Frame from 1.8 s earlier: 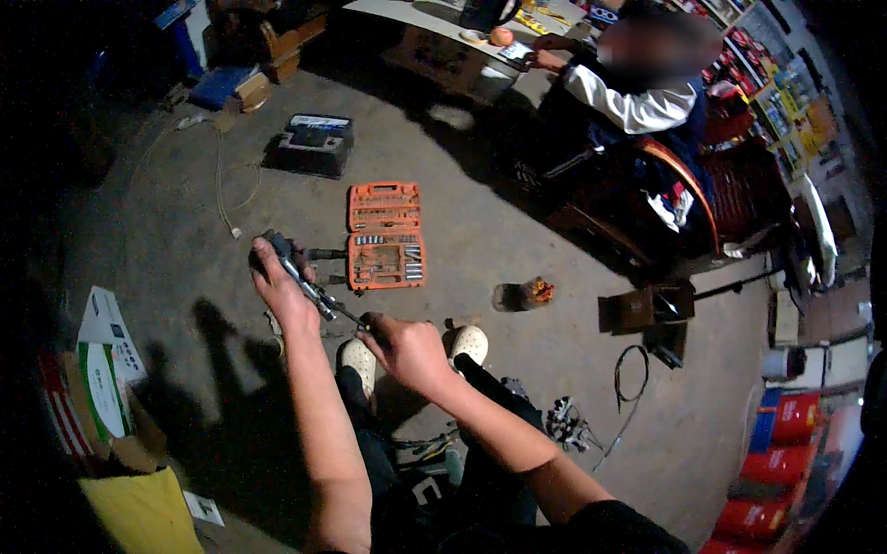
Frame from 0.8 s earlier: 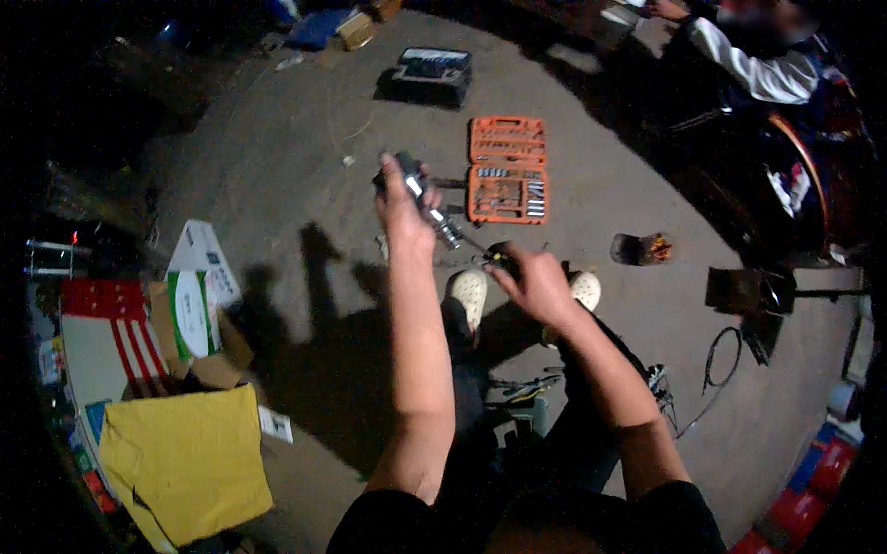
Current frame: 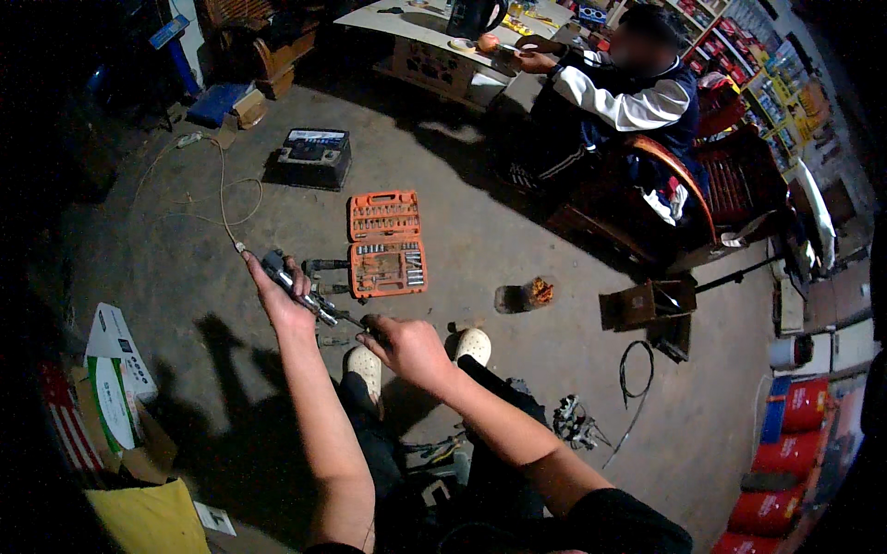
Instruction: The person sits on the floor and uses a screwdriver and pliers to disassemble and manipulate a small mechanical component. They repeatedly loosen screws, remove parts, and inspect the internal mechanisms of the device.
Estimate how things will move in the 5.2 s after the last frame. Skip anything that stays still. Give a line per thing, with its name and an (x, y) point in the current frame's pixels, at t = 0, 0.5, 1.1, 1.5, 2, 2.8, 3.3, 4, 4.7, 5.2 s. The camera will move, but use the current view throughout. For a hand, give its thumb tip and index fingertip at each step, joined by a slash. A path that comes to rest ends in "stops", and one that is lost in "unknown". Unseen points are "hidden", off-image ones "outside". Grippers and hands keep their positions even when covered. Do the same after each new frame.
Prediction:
black and silver mechanical component: (295, 285) (302, 290) (322, 288) (350, 279) (430, 277) (444, 257) (442, 256) (435, 257) (343, 242) (363, 248)
black and yellow screwdriver: (366, 328) (375, 329) (398, 293) (405, 287) (494, 252) (471, 249) (472, 253) (461, 253) (397, 276) (402, 280)
left hand: (244, 255)/(281, 261) (256, 253)/(287, 272) (277, 259)/(305, 264) (317, 248)/(352, 250) (391, 277)/(404, 266) (442, 272)/(434, 281) (437, 269)/(430, 280) (431, 269)/(430, 277) (351, 251)/(344, 247) (368, 260)/(350, 251)
right hand: (365, 340)/(375, 327) (372, 343)/(386, 332) (378, 317)/(396, 302) (384, 307)/(395, 293) (474, 249)/(477, 258) (451, 260)/(452, 263) (454, 258)/(455, 265) (443, 263)/(446, 267) (410, 299)/(404, 275) (409, 296)/(403, 276)

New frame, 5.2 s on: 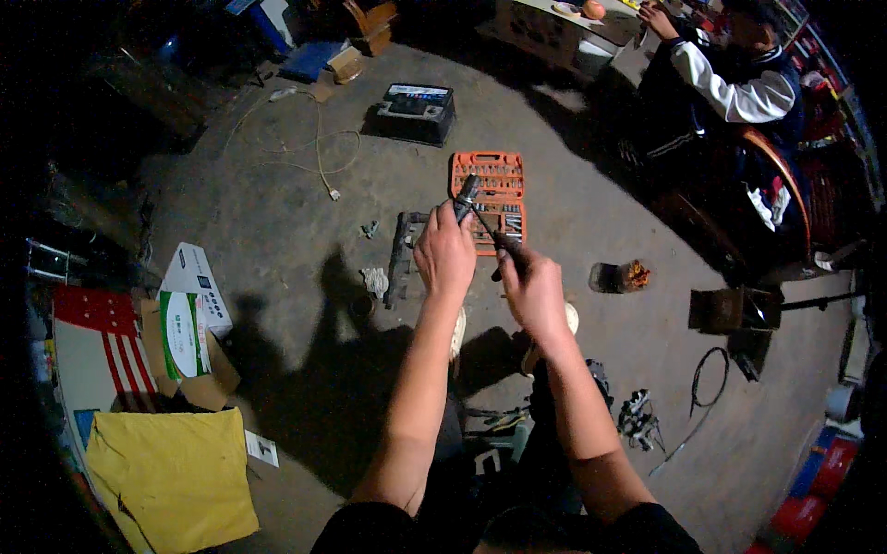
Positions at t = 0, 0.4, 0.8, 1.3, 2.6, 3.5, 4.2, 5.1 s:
black and silver mechanical component: (463, 205) (472, 213) (466, 212) (478, 220) (439, 226) (443, 227) (460, 225) (464, 229)
black and yellow screwdriver: (500, 242) (509, 248) (516, 249) (513, 254) (482, 269) (488, 258) (498, 263) (512, 262)
left hand: (467, 217)/(449, 206) (474, 224)/(454, 215) (471, 221)/(459, 217) (481, 228)/(465, 218) (412, 210)/(447, 212) (426, 211)/(442, 205) (449, 216)/(458, 204) (471, 232)/(463, 212)
right hand: (505, 259)/(501, 238) (514, 257)/(508, 252) (524, 258)/(514, 253) (517, 268)/(510, 259) (483, 284)/(481, 259) (495, 276)/(488, 252) (505, 276)/(499, 249) (518, 275)/(506, 259)

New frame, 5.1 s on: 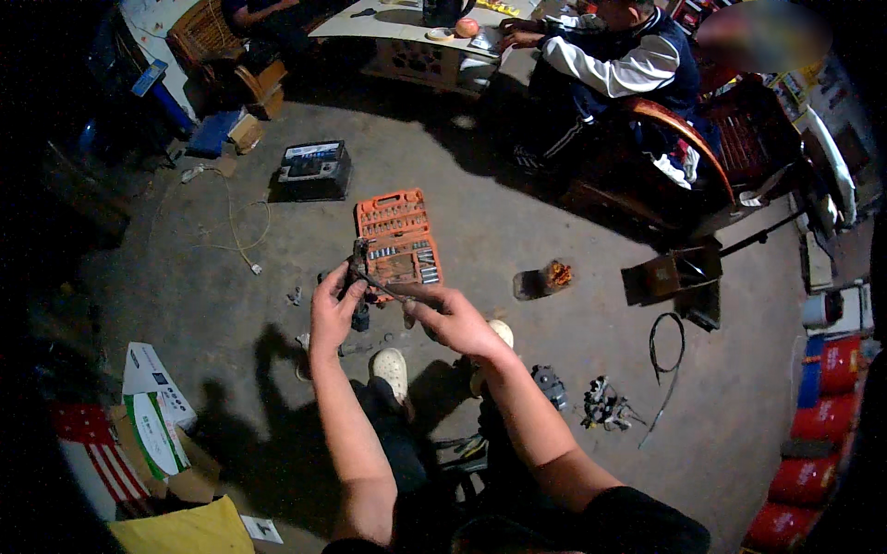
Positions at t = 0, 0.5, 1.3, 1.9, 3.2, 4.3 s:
left hand: (363, 280)/(354, 262) (380, 289)/(375, 268) (373, 283)/(359, 269) (368, 281)/(360, 276) (368, 284)/(358, 283) (364, 270)/(365, 260)
right hand: (410, 308)/(397, 296) (423, 308)/(412, 292) (407, 305)/(397, 284) (397, 318)/(391, 299) (402, 312)/(391, 291) (415, 305)/(417, 286)

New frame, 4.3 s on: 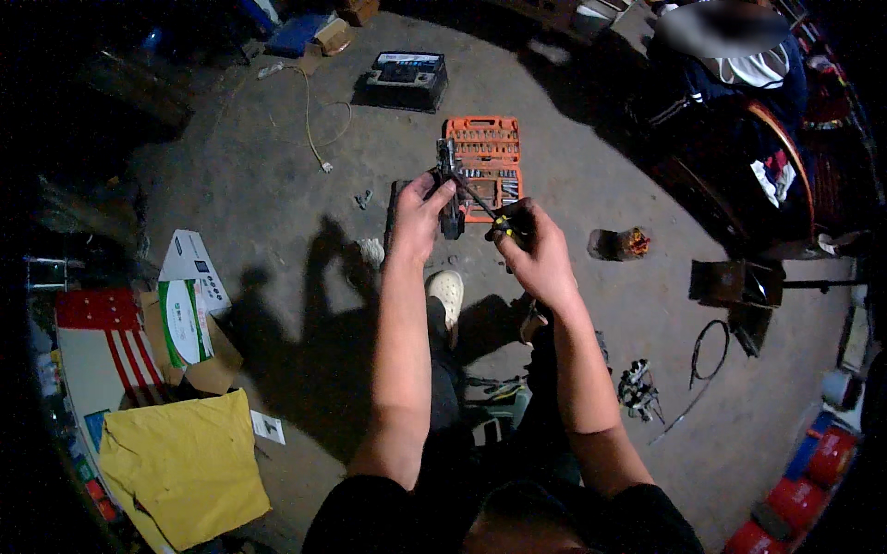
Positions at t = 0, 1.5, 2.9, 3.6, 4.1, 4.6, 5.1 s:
black and yellow screwdriver: (499, 220) (470, 221) (464, 227) (487, 215) (491, 213) (480, 220) (484, 217)
left hand: (453, 185)/(456, 174) (448, 202)/(441, 192) (442, 213)/(434, 208) (453, 190)/(452, 179) (449, 181)/(452, 173) (449, 187)/(447, 167) (456, 197)/(455, 182)
right hand: (502, 233)/(508, 214) (472, 239)/(467, 211) (472, 239)/(468, 227) (484, 224)/(479, 207) (491, 221)/(487, 205) (485, 236)/(479, 216) (488, 228)/(481, 201)

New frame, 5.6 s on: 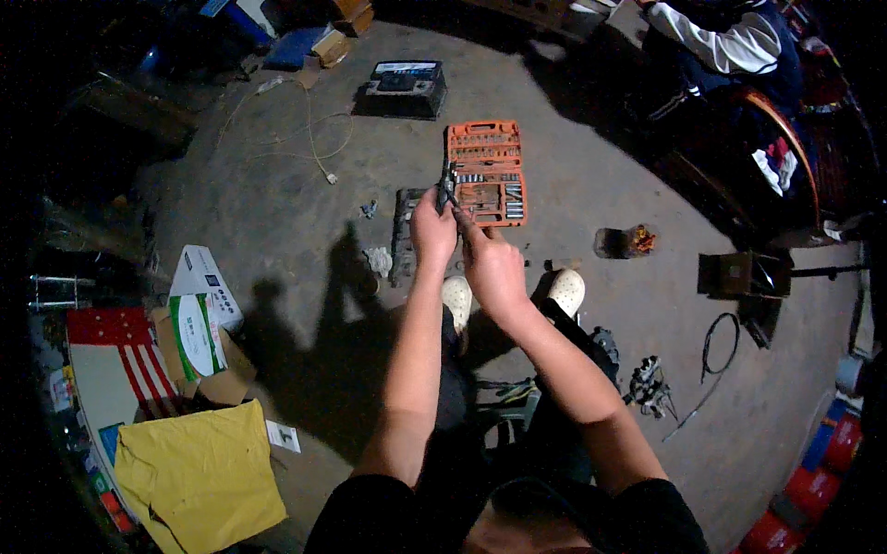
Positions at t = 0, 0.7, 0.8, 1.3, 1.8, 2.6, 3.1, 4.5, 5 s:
black and silver mechanical component: (446, 191) (446, 192) (445, 193) (446, 193) (468, 199) (477, 203) (473, 198) (431, 193) (447, 194)
black and yellow screwdriver: (466, 226) (467, 225) (466, 225) (500, 185) (527, 177) (556, 168) (526, 179) (482, 209) (476, 218)
left hand: (444, 203)/(440, 192) (448, 205)/(442, 196) (449, 207)/(442, 197) (458, 199)/(449, 188) (474, 206)/(468, 193) (479, 214)/(479, 199) (472, 203)/(478, 201) (442, 201)/(427, 193) (446, 211)/(432, 192)
right hand: (473, 245)/(465, 216) (475, 241)/(473, 229) (473, 241)/(471, 227) (507, 200)/(499, 184) (498, 210)/(505, 189) (528, 194)/(539, 180) (492, 210)/(500, 196) (492, 228)/(492, 213) (486, 236)/(484, 223)

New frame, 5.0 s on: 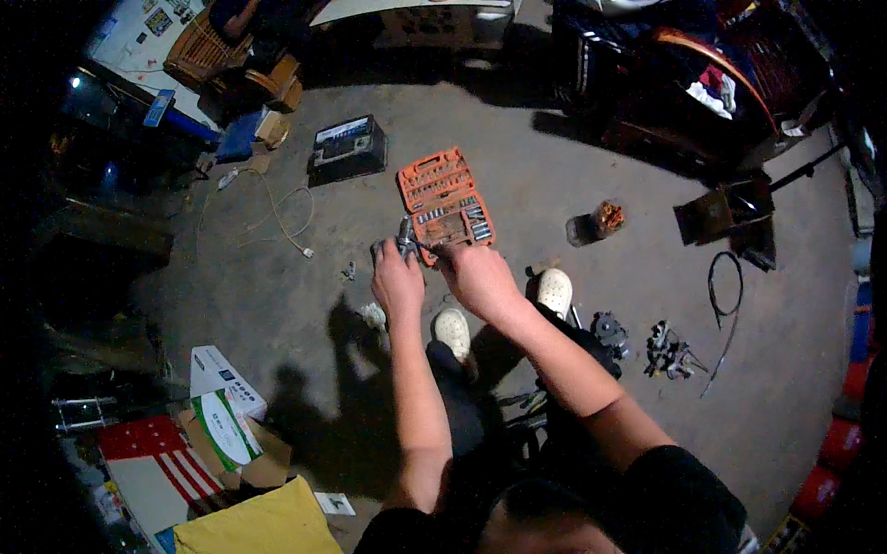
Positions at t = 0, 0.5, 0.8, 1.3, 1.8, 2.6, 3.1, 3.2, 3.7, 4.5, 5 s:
black and silver mechanical component: (405, 240) (410, 239) (408, 242) (410, 243) (398, 240) (413, 241) (416, 247) (417, 246) (423, 231) (411, 240) (333, 281)
black and yellow screwdriver: (434, 253) (445, 259) (444, 258) (446, 257) (453, 239) (522, 300) (549, 306) (547, 310) (408, 315) (482, 302) (496, 299)
left hand: (408, 255)/(392, 242) (417, 252)/(401, 247) (415, 251)/(400, 248) (417, 252)/(408, 252) (408, 240)/(405, 238) (419, 237)/(422, 241) (424, 236)/(427, 240) (425, 236)/(428, 240) (434, 224)/(434, 221) (418, 234)/(421, 229) (323, 266)/(334, 267)
right hand: (448, 267)/(444, 256) (450, 264)/(446, 254) (450, 262)/(445, 253) (453, 262)/(452, 262) (458, 245)/(457, 242) (562, 344)/(504, 340) (595, 359)/(520, 338) (598, 367)/(518, 342) (416, 350)/(404, 288) (325, 531)/(280, 516) (495, 303)/(506, 290)

